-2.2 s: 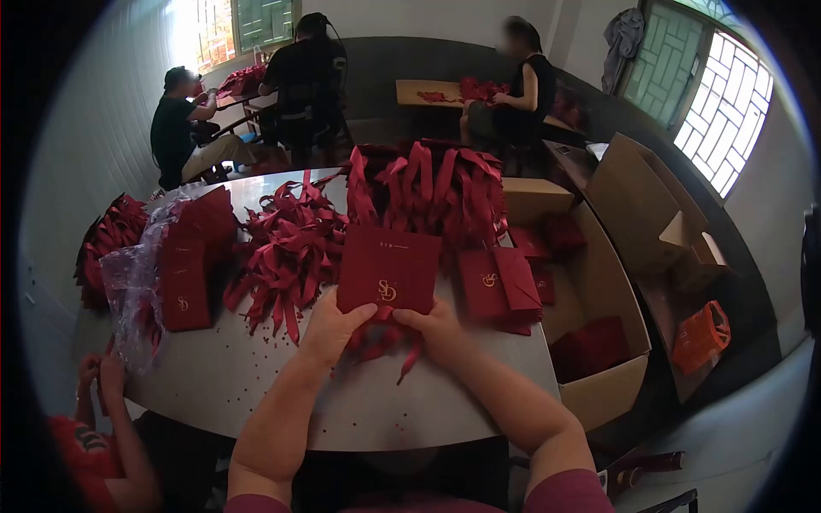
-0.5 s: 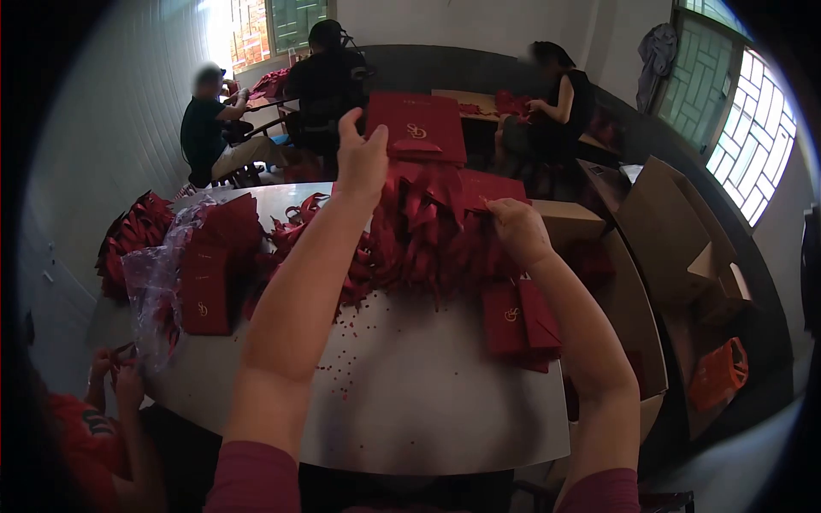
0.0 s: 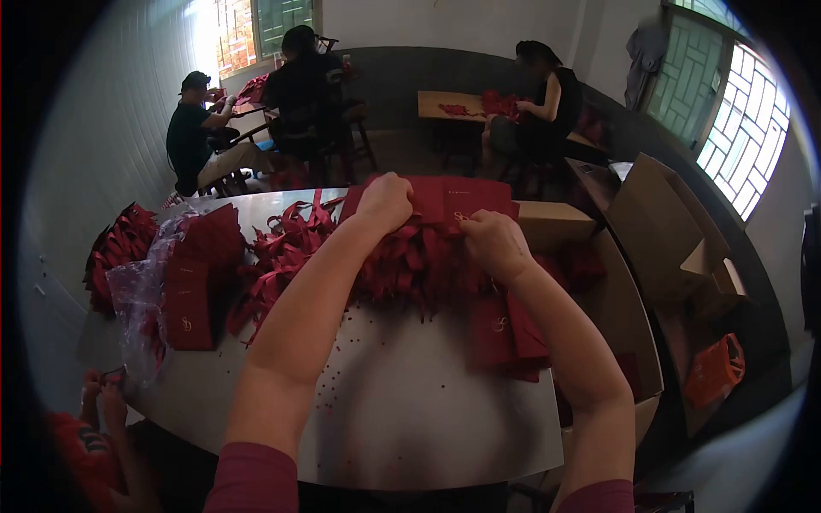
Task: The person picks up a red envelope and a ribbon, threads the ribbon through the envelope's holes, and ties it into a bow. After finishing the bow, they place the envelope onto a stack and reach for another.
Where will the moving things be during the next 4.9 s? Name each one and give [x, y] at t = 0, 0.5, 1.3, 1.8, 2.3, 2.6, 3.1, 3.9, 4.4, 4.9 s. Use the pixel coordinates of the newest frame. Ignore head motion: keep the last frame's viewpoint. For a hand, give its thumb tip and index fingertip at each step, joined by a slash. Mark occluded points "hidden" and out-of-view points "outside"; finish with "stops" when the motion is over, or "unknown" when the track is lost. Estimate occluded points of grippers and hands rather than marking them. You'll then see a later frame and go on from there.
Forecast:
red paper gift bag with ribbon handles: [413, 199] [393, 210] [396, 214] [407, 203] [409, 197] [414, 192] [401, 194] stops
red paper gift bag with gold logo: [509, 330] [509, 330] [509, 330] [509, 330] [509, 330] [509, 330] [522, 348] [409, 389] [414, 382] [420, 391]
red satin ribbon: hidden hidden hidden hidden hidden hidden hidden [309, 327] [311, 332] [404, 352]
left hand: [412, 205]/[409, 201] [440, 217]/[424, 193] [443, 230]/[425, 201] [451, 237]/[434, 195] [438, 219]/[429, 191] [449, 209]/[431, 186] [407, 388]/[398, 363] [390, 432]/[390, 409] [381, 435]/[376, 427] [374, 374]/[376, 357]
right hand: [469, 234]/[469, 233] [471, 233]/[473, 234] [452, 229]/[458, 204] [461, 239]/[473, 202] [473, 214]/[488, 195] [520, 275]/[527, 252] [537, 362]/[563, 327] [309, 335]/[310, 327] [324, 336]/[322, 330] [420, 365]/[407, 355]

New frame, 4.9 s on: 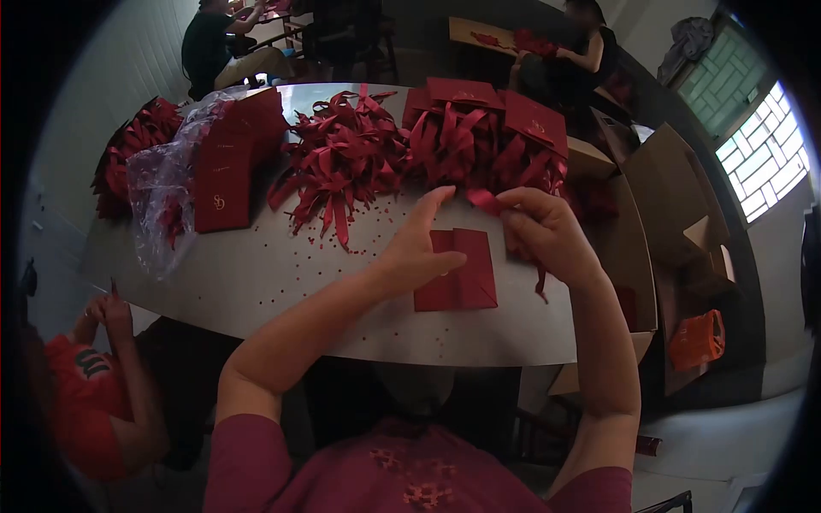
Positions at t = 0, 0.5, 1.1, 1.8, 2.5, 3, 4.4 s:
red paper gift bag with gold logo: [455, 271] [455, 271] [448, 270] [439, 268] [451, 260] [445, 261] [452, 253]
red satin ribbon: [494, 205] [500, 279] [513, 253] [524, 274] [470, 213] [524, 253] [521, 253]
left hand: [452, 231]/[454, 215] [496, 252]/[514, 238] [419, 251]/[414, 248] [430, 214]/[430, 221] [436, 214]/[440, 217] [444, 215]/[453, 214] [441, 222]/[444, 219]
right hand: [508, 218]/[496, 209] [500, 255]/[487, 247] [485, 234]/[484, 230] [476, 219]/[470, 215] [474, 212]/[470, 208] [471, 218]/[468, 212] [461, 234]/[461, 226]

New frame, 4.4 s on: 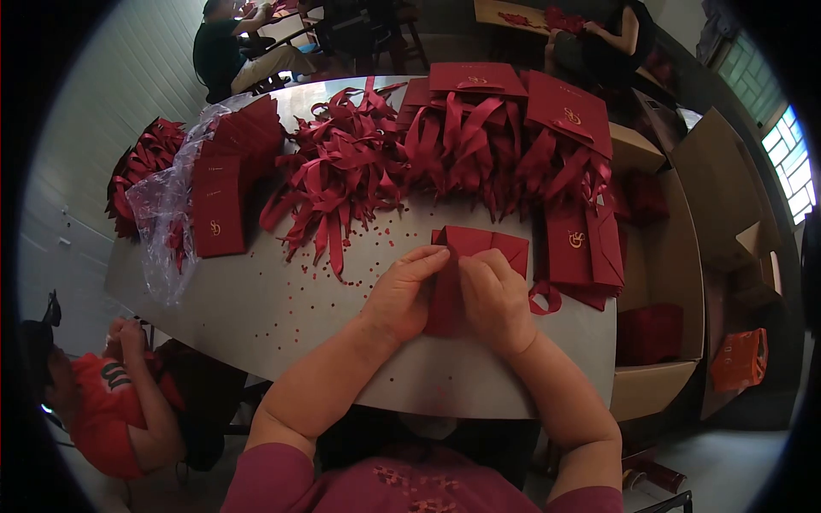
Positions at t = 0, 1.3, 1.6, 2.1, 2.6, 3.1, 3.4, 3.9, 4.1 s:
red paper gift bag with gold logo: [470, 276] [473, 275] [477, 279] [483, 293] [488, 304] [456, 300] [463, 305] [468, 285] [472, 292]
red satin ribbon: [543, 298] [550, 299] [546, 300] [548, 302] [549, 304] [477, 266] [509, 292] [511, 232] [492, 230]
left hand: [441, 254]/[447, 248] [441, 255]/[446, 247] [447, 267]/[448, 260] [450, 265]/[461, 257] [451, 277]/[465, 271] [411, 261]/[415, 262] [416, 266]/[419, 267] [417, 262]/[417, 259] [429, 271]/[428, 268]
right hand: [466, 270]/[463, 263] [473, 263]/[472, 252] [466, 277]/[465, 268] [473, 270]/[475, 263] [469, 271]/[470, 265] [493, 299]/[490, 273] [544, 307]/[533, 287] [621, 239]/[614, 219] [498, 249]/[486, 240]

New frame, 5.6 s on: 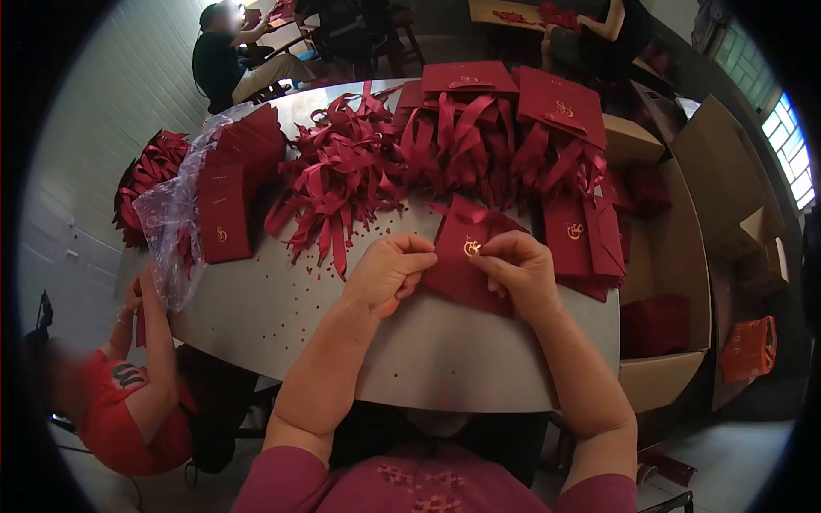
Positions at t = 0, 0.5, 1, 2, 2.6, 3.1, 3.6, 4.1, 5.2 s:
red paper gift bag with gold logo: [472, 256] [474, 258] [476, 261] [478, 261] [491, 253] [497, 253] [484, 263] [474, 262] [464, 273]
red satin ribbon: [480, 217] [476, 221] [471, 225] [478, 227] [504, 226] [506, 225] [488, 222] [475, 212] [461, 274]
left hand: [435, 258]/[432, 252] [436, 264]/[432, 250] [443, 272]/[439, 258] [443, 271]/[445, 254] [451, 283]/[456, 257] [443, 277]/[460, 253] [443, 291]/[453, 285] [428, 277]/[428, 270] [401, 261]/[397, 256]
right hand: [481, 258]/[484, 251] [463, 280]/[462, 277] [463, 284]/[465, 281] [461, 284]/[467, 284] [464, 290]/[469, 290] [467, 280]/[467, 275] [460, 286]/[460, 277] [501, 234]/[511, 238] [484, 245]/[482, 217]

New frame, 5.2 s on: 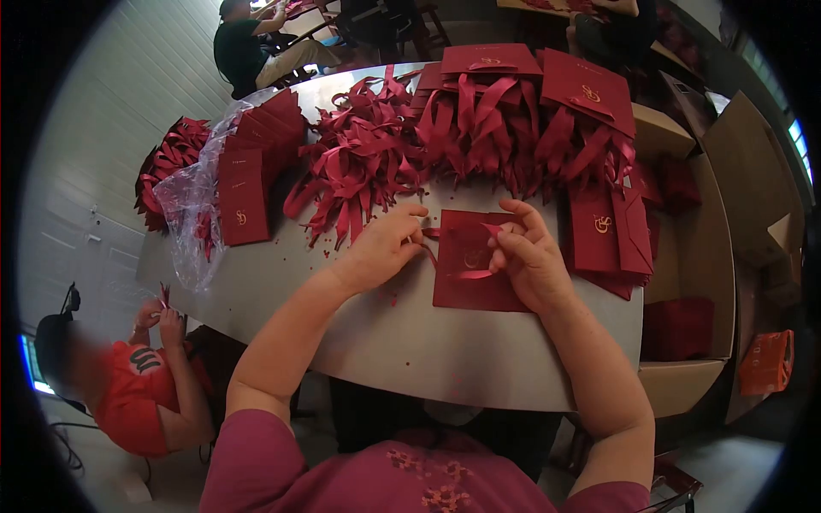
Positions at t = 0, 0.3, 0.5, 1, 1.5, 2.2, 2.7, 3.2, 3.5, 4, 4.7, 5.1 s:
red paper gift bag with gold logo: [482, 262] [482, 262] [483, 263] [480, 263] [479, 266] [480, 262] [473, 308] [460, 312] [462, 287] [472, 311] [470, 288] [470, 281]
red satin ribbon: [481, 263] [484, 266] [481, 268] [464, 261] [436, 260] [428, 252] [395, 316] stops
red satin ribbon: hidden hidden hidden hidden hidden hidden hidden [347, 227] [338, 215] [491, 286] [579, 305] [589, 302]
left hand: [418, 247]/[414, 242] [418, 255]/[414, 248] [409, 258]/[407, 251] [392, 260]/[390, 255] [348, 262]/[358, 252] [430, 315]/[442, 293] [386, 198]/[394, 201] [349, 259]/[340, 258] [329, 249]/[326, 245] [489, 252]/[495, 241] [419, 241]/[422, 245] [430, 228]/[429, 232]
right hand: [504, 233]/[503, 204] [506, 231]/[503, 205] [505, 234]/[502, 207] [494, 238]/[493, 220] [492, 238]/[490, 228] [506, 238]/[494, 227] [527, 210]/[514, 211] [474, 289]/[467, 246] [485, 255]/[488, 218] [505, 258]/[501, 236] [474, 255]/[479, 252] [466, 265]/[469, 254]

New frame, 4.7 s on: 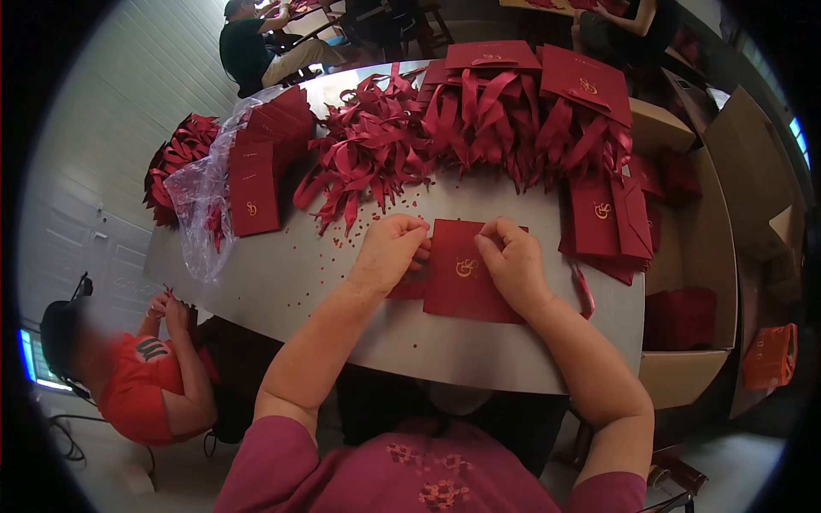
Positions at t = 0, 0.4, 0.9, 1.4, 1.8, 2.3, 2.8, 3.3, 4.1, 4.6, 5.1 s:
red paper gift bag with gold logo: [475, 271] [475, 264] [479, 255] [479, 251] [484, 248] [490, 252] [498, 264] [499, 275] [478, 262] [472, 252] [479, 249]
red satin ribbon: [581, 287] [591, 285] [590, 281] [589, 279] [592, 281] [592, 278] [593, 285] [595, 284] [491, 240] [527, 201] [474, 222]
left hand: [426, 226]/[429, 231] [436, 213]/[435, 217] [444, 221]/[450, 222] [452, 234]/[453, 221] [452, 227]/[456, 217] [460, 238]/[463, 227] [462, 245]/[468, 235] [452, 252]/[461, 245] [418, 215]/[411, 218] [417, 215]/[415, 214] [429, 245]/[426, 248]
right hand: [478, 239]/[484, 236] [471, 249]/[474, 239] [475, 248]/[478, 237] [483, 242]/[485, 234] [481, 244]/[485, 239] [487, 240]/[490, 242] [487, 234]/[493, 233] [474, 264]/[477, 248] [538, 256]/[524, 233] [628, 203]/[617, 180] [498, 252]/[497, 242]

